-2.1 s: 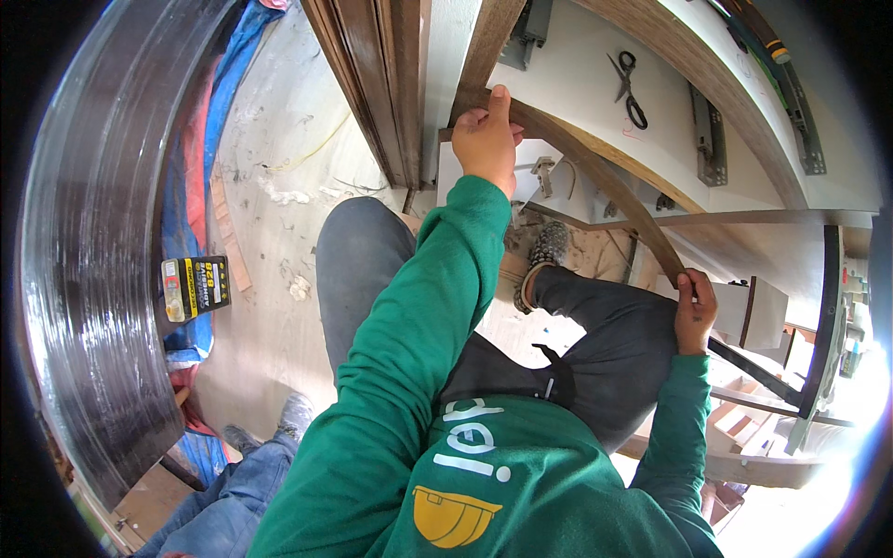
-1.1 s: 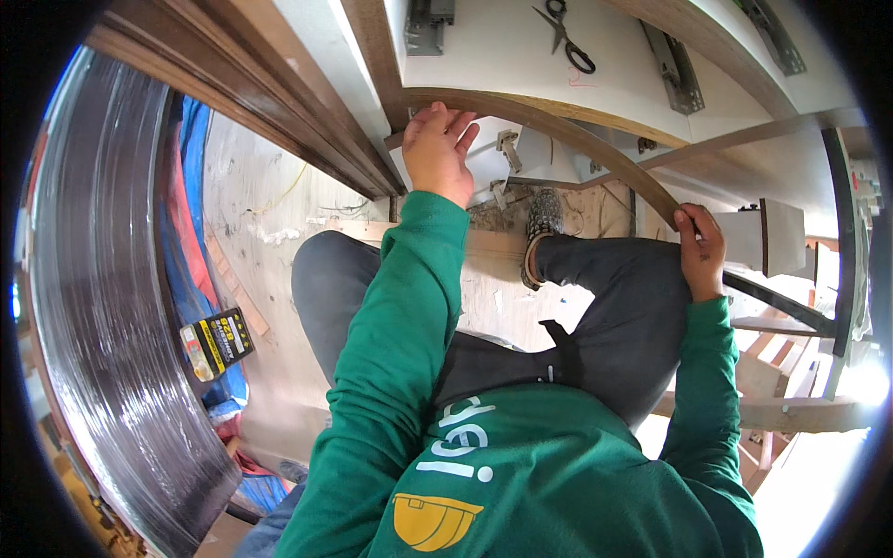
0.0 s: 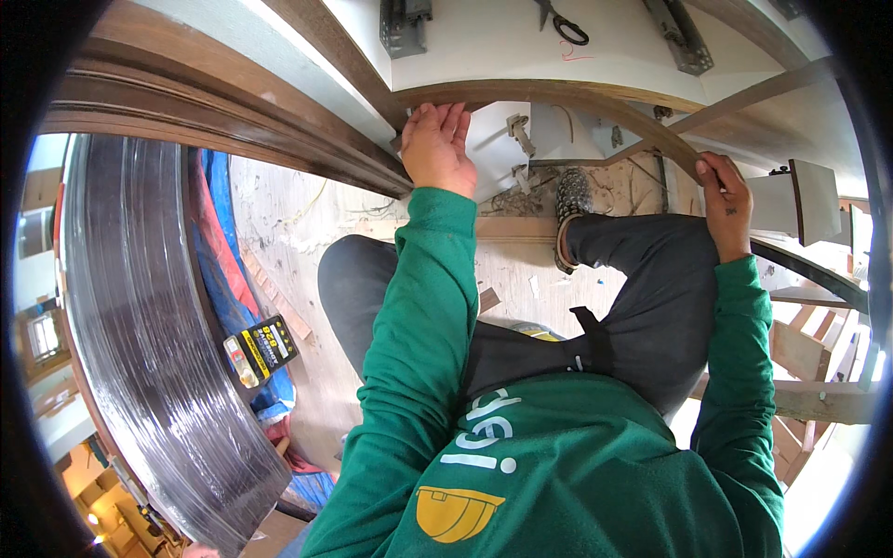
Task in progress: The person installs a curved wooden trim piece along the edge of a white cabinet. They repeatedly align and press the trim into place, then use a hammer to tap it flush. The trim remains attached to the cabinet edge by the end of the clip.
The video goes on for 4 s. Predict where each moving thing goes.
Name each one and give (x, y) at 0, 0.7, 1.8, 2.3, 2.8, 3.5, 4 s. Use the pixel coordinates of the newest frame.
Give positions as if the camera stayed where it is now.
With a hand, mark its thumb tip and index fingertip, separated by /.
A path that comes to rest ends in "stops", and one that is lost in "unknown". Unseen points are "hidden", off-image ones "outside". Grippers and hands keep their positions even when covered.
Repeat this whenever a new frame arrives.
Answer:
brown wood-grain trim strip: (561, 93) (563, 91) (601, 92) (647, 98) (640, 95) (650, 93) (649, 95)
left hand: (424, 105)/(427, 102) (421, 105)/(422, 103) (561, 105)/(562, 85) (634, 112)/(650, 92) (645, 93)/(646, 87) (661, 95)/(657, 85) (663, 91)/(659, 82)
right hand: (701, 164)/(701, 156) (699, 148)/(699, 139) (688, 127)/(692, 119) (690, 119)/(693, 108) (656, 121)/(653, 114) (658, 103)/(650, 98) (654, 109)/(650, 104)

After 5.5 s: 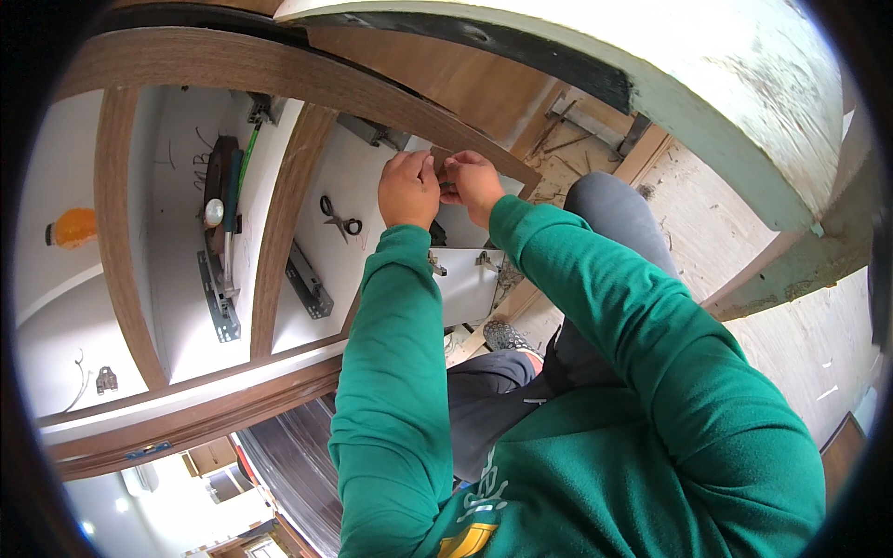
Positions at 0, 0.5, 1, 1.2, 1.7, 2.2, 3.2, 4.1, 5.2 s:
brown wood-grain trim strip: (437, 167) (438, 162) (397, 238) (380, 268) (466, 282) (437, 254) (409, 220) stops
small thin metal blade: hidden hidden hidden (479, 210) (532, 211) (487, 207) hidden hidden hidden
left hand: (429, 159)/(425, 153) (429, 154)/(425, 147) (442, 172)/(435, 160) (428, 223)/(415, 206) (443, 287)/(429, 275) (437, 272)/(424, 269) (407, 255)/(398, 225) stops
right hand: (446, 159)/(443, 164) (447, 156)/(440, 160) (461, 176)/(455, 165) (471, 191)/(462, 182) (524, 194)/(511, 182) (471, 181)/(471, 169) (418, 176)/(449, 163) stops

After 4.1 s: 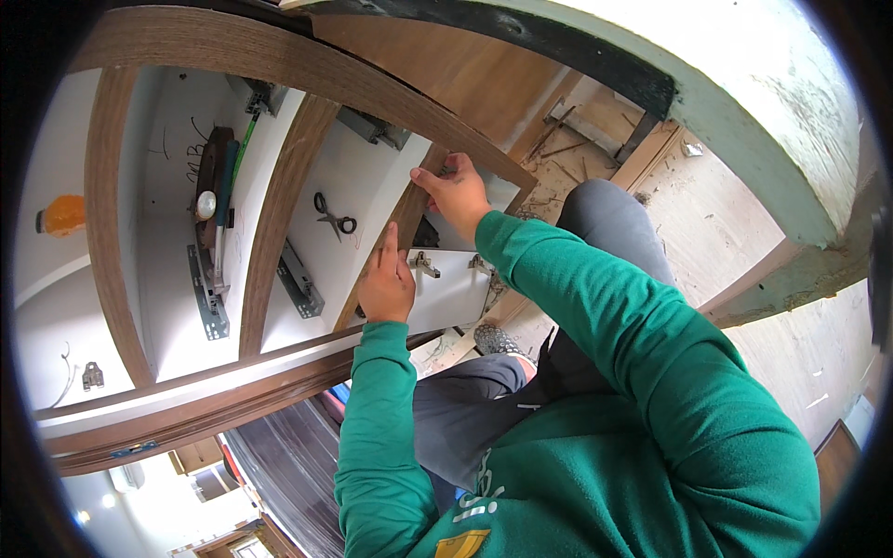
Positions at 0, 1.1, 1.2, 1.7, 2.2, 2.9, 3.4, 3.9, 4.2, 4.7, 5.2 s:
brown wood-grain trim strip: (406, 216) (406, 216) (406, 216) (405, 216) (405, 216) (404, 216) (402, 218) (396, 229) (384, 249) stops
left hand: (403, 253)/(390, 221) (401, 253)/(391, 220) (401, 253)/(391, 221) (401, 254)/(389, 220) (399, 252)/(390, 220) (400, 250)/(391, 218) (396, 246)/(389, 214) (391, 245)/(381, 228) (368, 280)/(365, 273) (354, 300)/(352, 292) (353, 298)/(352, 292)
right hand: (414, 172)/(443, 165) (414, 172)/(444, 163) (415, 172)/(444, 162) (411, 169)/(438, 165) (414, 169)/(445, 162) (438, 155)/(446, 155) (417, 161)/(440, 169) stops

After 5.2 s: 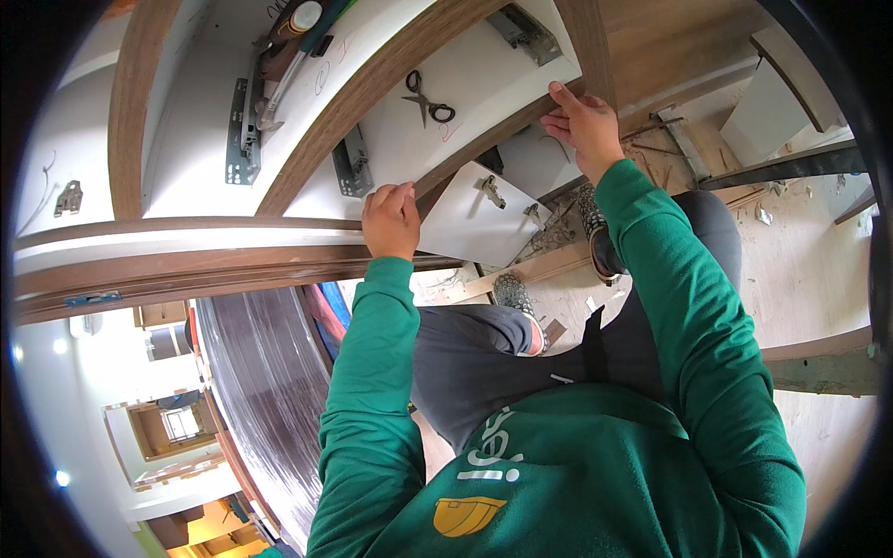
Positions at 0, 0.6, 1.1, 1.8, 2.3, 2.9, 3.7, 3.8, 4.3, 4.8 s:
brown wood-grain trim strip: (465, 156) (464, 155) (467, 154) (475, 143) (477, 139) (478, 138) (478, 141) (479, 140) (484, 146) (474, 157)
left hand: (410, 192)/(410, 187) (411, 203)/(400, 196) (392, 211)/(411, 206) (386, 196)/(410, 198) (390, 192)/(412, 192) (391, 190)/(417, 191) (384, 195)/(410, 194) (385, 195)/(410, 194) (390, 201)/(414, 197) (390, 206)/(418, 200)
right hand: (552, 84)/(562, 102) (558, 84)/(564, 97) (574, 78)/(580, 88) (593, 59)/(591, 71) (590, 56)/(596, 72) (589, 57)/(596, 73) (591, 55)/(599, 74) (594, 56)/(602, 73) (597, 68)/(601, 85) (573, 79)/(582, 98)

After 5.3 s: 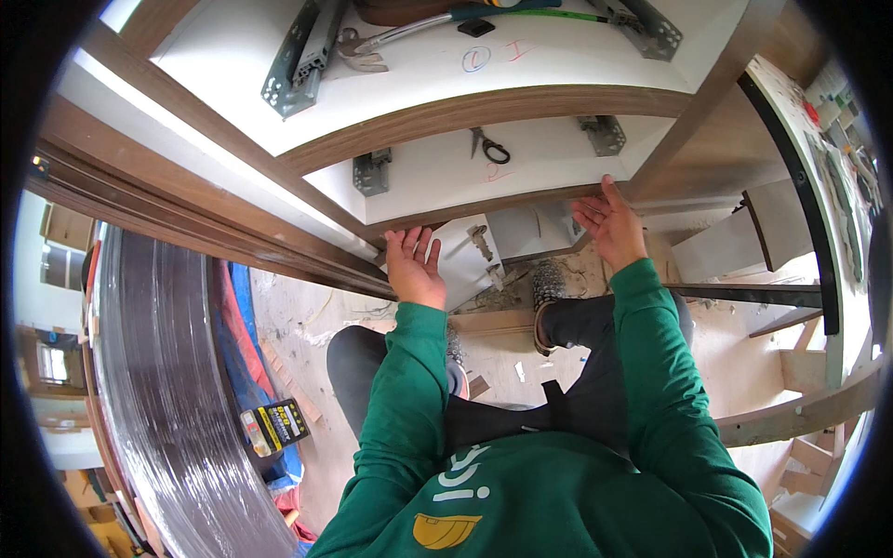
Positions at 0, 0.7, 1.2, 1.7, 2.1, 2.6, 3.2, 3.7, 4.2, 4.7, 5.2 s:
left hand: (388, 232)/(400, 230) (377, 234)/(388, 233) (376, 234)/(386, 232) (380, 233)/(391, 230) (385, 231)/(393, 228) (391, 230)/(399, 224) (438, 223)/(381, 223) (434, 219)/(385, 221) (383, 214)/(403, 223) (378, 214)/(399, 221) (388, 221)/(401, 225)
right hand: (607, 177)/(593, 189) (608, 177)/(596, 188) (609, 178)/(598, 184) (613, 177)/(602, 186) (616, 176)/(605, 186) stops

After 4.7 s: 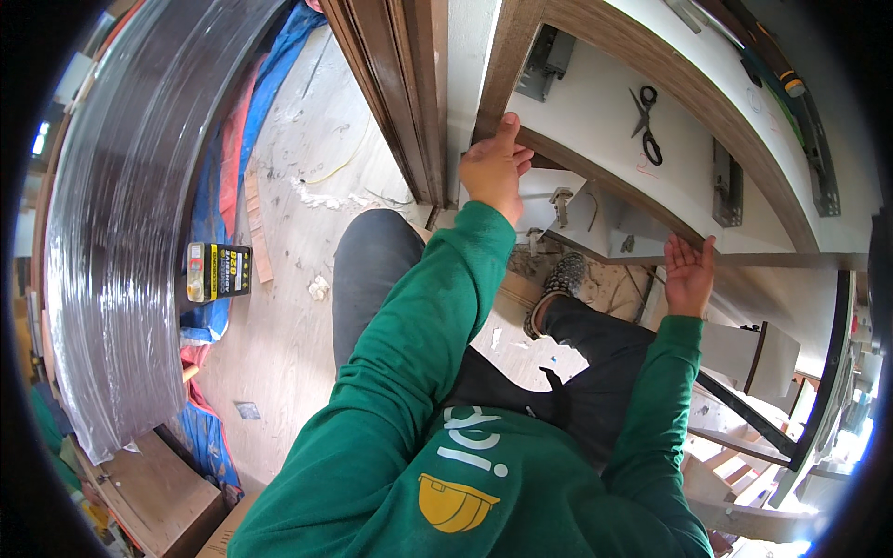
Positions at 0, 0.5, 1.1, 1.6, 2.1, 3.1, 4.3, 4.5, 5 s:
brown wood-grain trim strip: (615, 186) (612, 186) (605, 182) (604, 182) (608, 185) (679, 224) (675, 239) stops
small thin metal blade: hidden hidden hidden (602, 244) (605, 205) hidden hidden hidden hidden
left hand: (511, 115)/(513, 135) (514, 129)/(515, 141) (574, 165)/(566, 173) (579, 174)/(570, 176) (588, 176)/(578, 180) (679, 227)/(700, 223) (693, 237)/(695, 234) stops
right hand: (710, 239)/(690, 242) (710, 240)/(689, 241) (706, 238)/(686, 235) (623, 225)/(612, 217) (604, 219)/(612, 198) (669, 229)/(661, 215) (680, 236)/(675, 229) stops

